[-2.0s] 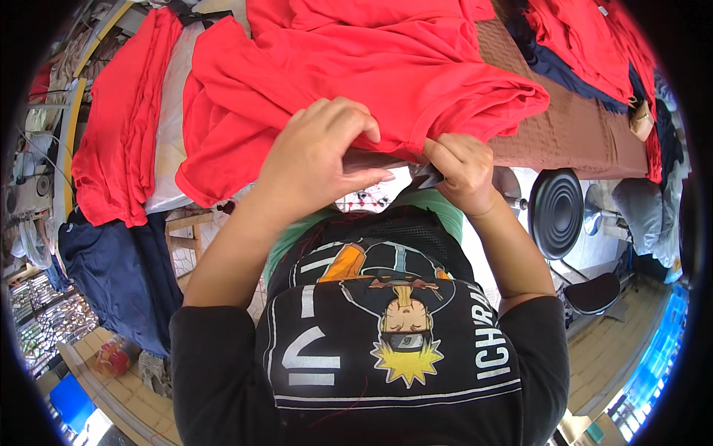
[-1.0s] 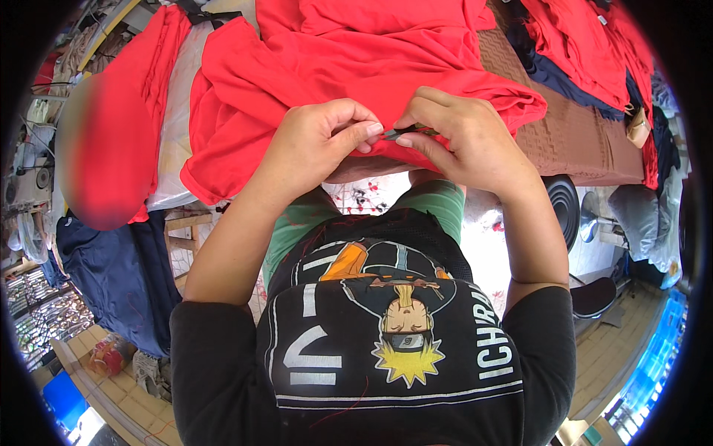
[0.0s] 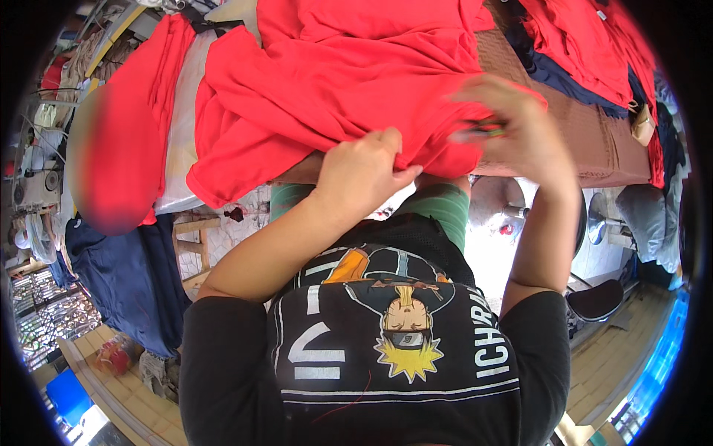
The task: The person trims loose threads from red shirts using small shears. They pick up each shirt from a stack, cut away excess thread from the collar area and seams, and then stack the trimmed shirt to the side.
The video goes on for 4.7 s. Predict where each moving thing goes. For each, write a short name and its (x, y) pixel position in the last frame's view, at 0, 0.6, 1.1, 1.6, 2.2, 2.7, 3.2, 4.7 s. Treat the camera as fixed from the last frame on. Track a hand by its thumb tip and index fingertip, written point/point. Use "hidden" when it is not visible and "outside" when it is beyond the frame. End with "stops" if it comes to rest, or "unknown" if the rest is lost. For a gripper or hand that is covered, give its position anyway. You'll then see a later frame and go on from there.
small thread shears: (479, 132) (472, 82) (454, 132) (437, 132) (427, 145) (436, 123) (444, 119) hidden
red shirt: (345, 106) (344, 95) (342, 90) (346, 89) (343, 89) (344, 86) (347, 91) (356, 36)
left hand: (413, 171)/(390, 148) (383, 143)/(406, 127) (396, 134)/(405, 117) (402, 135)/(405, 123) (405, 132)/(406, 112) (389, 114)/(394, 114) (391, 121)/(394, 160) outside
right hand: (462, 133)/(457, 103) (439, 81)/(442, 88) (432, 134)/(422, 109) (430, 130)/(430, 115) (418, 149)/(427, 127) (434, 134)/(446, 118) (445, 128)/(454, 114) (449, 100)/(456, 97)

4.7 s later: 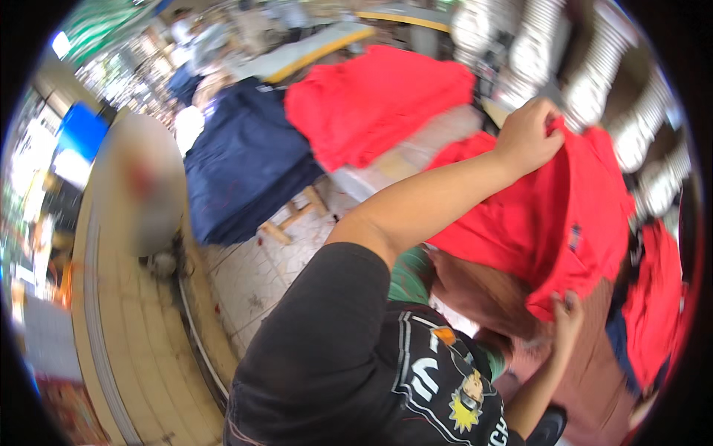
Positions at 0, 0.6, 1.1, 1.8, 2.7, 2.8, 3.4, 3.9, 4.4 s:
small thread shears: hidden hidden hidden (583, 315) hidden hidden (607, 354) (581, 347) (579, 354)
red shirt: (540, 212) (532, 190) (528, 220) (540, 217) (662, 227) (615, 239) (585, 235) (565, 241) (563, 242)
left hand: (557, 130)/(551, 115) (544, 73)/(553, 78) (506, 96)/(512, 96) (480, 179)/(457, 178) outside outside/(525, 5) (466, 147)/(469, 147) (460, 187)/(459, 186) (244, 367)/(266, 365)
right hand: (555, 296)/(559, 298) (662, 331)/(667, 317) outside (570, 311)/(579, 281) unknown

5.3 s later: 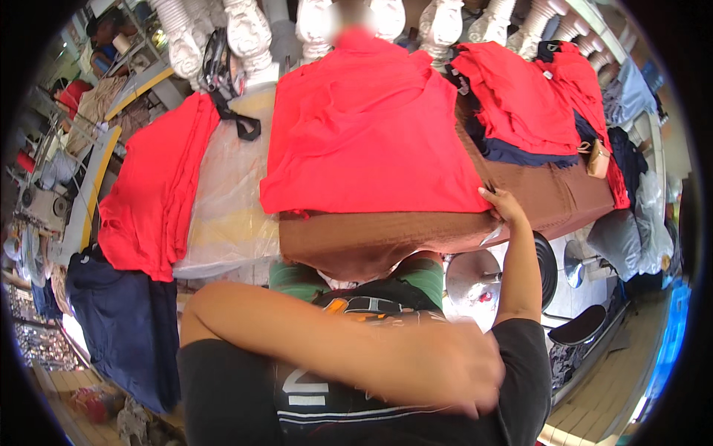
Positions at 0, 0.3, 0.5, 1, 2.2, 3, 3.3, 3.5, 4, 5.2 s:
small thread shears: (490, 188) (496, 196) (504, 170) hidden hidden (507, 147) (604, 207) (584, 136) (535, 49) (445, 163)
red shirt: (373, 145) (369, 146) (363, 138) (240, 159) (152, 192) stops
red shirt: hidden hidden hidden hidden (376, 106) (405, 99) (449, 150) (432, 145) (358, 79) (358, 139)
left hand: (455, 408)/(474, 398) (293, 195)/(268, 179) (285, 184)/(278, 179) (81, 184)/(86, 173) outside/(584, 437) (427, 184)/(403, 114) (375, 120)/(389, 133) (380, 144)/(374, 147) (373, 142)/(371, 138) (252, 143)/(261, 138)
right hand: (480, 189)/(484, 200) (481, 198)/(487, 208) (493, 170)/(505, 188) outside (431, 162)/(427, 144) (483, 138)/(484, 141) (584, 192)/(583, 186) (559, 110)/(550, 101) (519, 43)/(518, 41) (426, 164)/(437, 170)

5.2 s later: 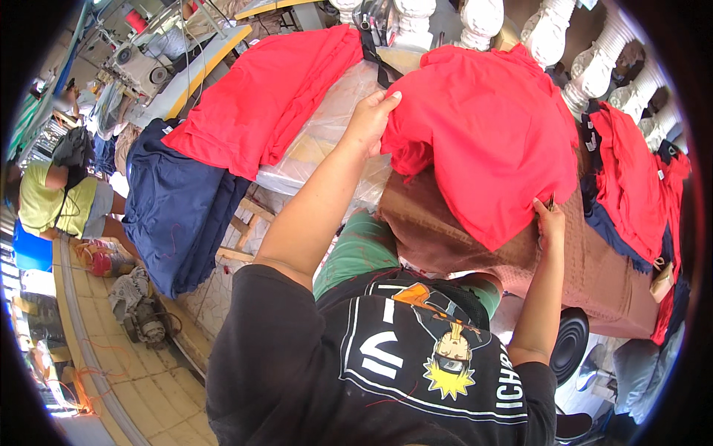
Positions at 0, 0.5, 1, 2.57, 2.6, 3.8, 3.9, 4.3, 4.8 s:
small thread shears: (550, 204) hidden hidden (488, 213) (479, 206) (426, 184) (424, 184) (424, 184) (453, 169)
red shirt: (490, 139) (514, 160) (520, 48) (483, 178) (483, 178) (481, 179) (481, 180) (482, 181) (496, 170)
left hand: (398, 92)/(408, 92) outside outside (366, 176)/(368, 168) (373, 174)/(375, 165) (399, 179)/(398, 176) (398, 178)/(398, 177) (400, 176)/(400, 175) (358, 192)/(354, 179)
right hand: (535, 196)/(541, 207) (663, 257)/(662, 233) unknown

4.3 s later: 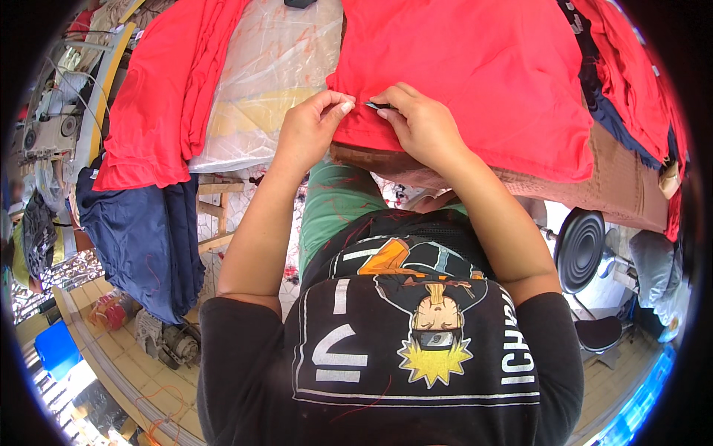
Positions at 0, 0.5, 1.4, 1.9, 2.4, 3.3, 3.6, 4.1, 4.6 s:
small thread shears: (382, 106) (416, 77) (416, 95) (409, 99) (407, 97) (486, 139) (490, 110) (493, 75) (438, 97)
red shirt: (457, 80) (471, 64) (471, 64) (471, 64) (471, 64) (468, 64) (458, 68) (455, 71) (463, 70)
left hand: (348, 105)/(348, 102) (288, 162)/(282, 141) outside outside outside (342, 98)/(355, 63) (362, 83)/(365, 80) (394, 90)/(397, 74) (403, 93)/(397, 85)
right hand: (384, 111)/(379, 102) (415, 85)/(414, 70) (420, 104)/(422, 89) (408, 107)/(411, 92) (404, 105)/(408, 90) (466, 134)/(470, 129) (515, 78)/(519, 75) (487, 72)/(494, 65) (429, 99)/(433, 89)

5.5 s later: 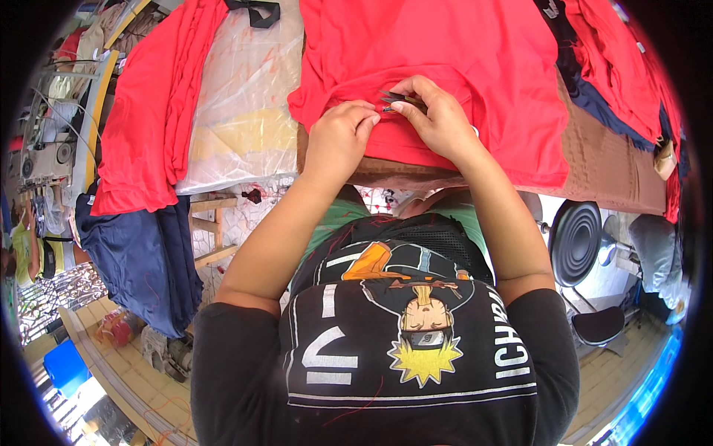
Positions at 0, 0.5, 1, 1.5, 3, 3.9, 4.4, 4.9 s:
small thread shears: (404, 100) (406, 110) (422, 86) (478, 83) (603, 170) (505, 157) (500, 200) (475, 149)
red shirt: (435, 69) (436, 70) (432, 65) (423, 65) (457, 85) (417, 67) (425, 91) (416, 92)
left hand: (376, 119)/(373, 111) (367, 105)/(367, 108) (273, 198)/(276, 201) (318, 119)/(318, 104) (467, 175)/(478, 162) (359, 72)/(359, 65) (368, 111)/(379, 100) (450, 171)/(450, 147)
right hand: (395, 104)/(398, 94) (400, 114)/(401, 105) (419, 92)/(422, 81) (460, 83)/(467, 73) (593, 160)/(589, 146) (487, 154)/(493, 128) (497, 203)/(497, 190) (471, 156)/(471, 144)

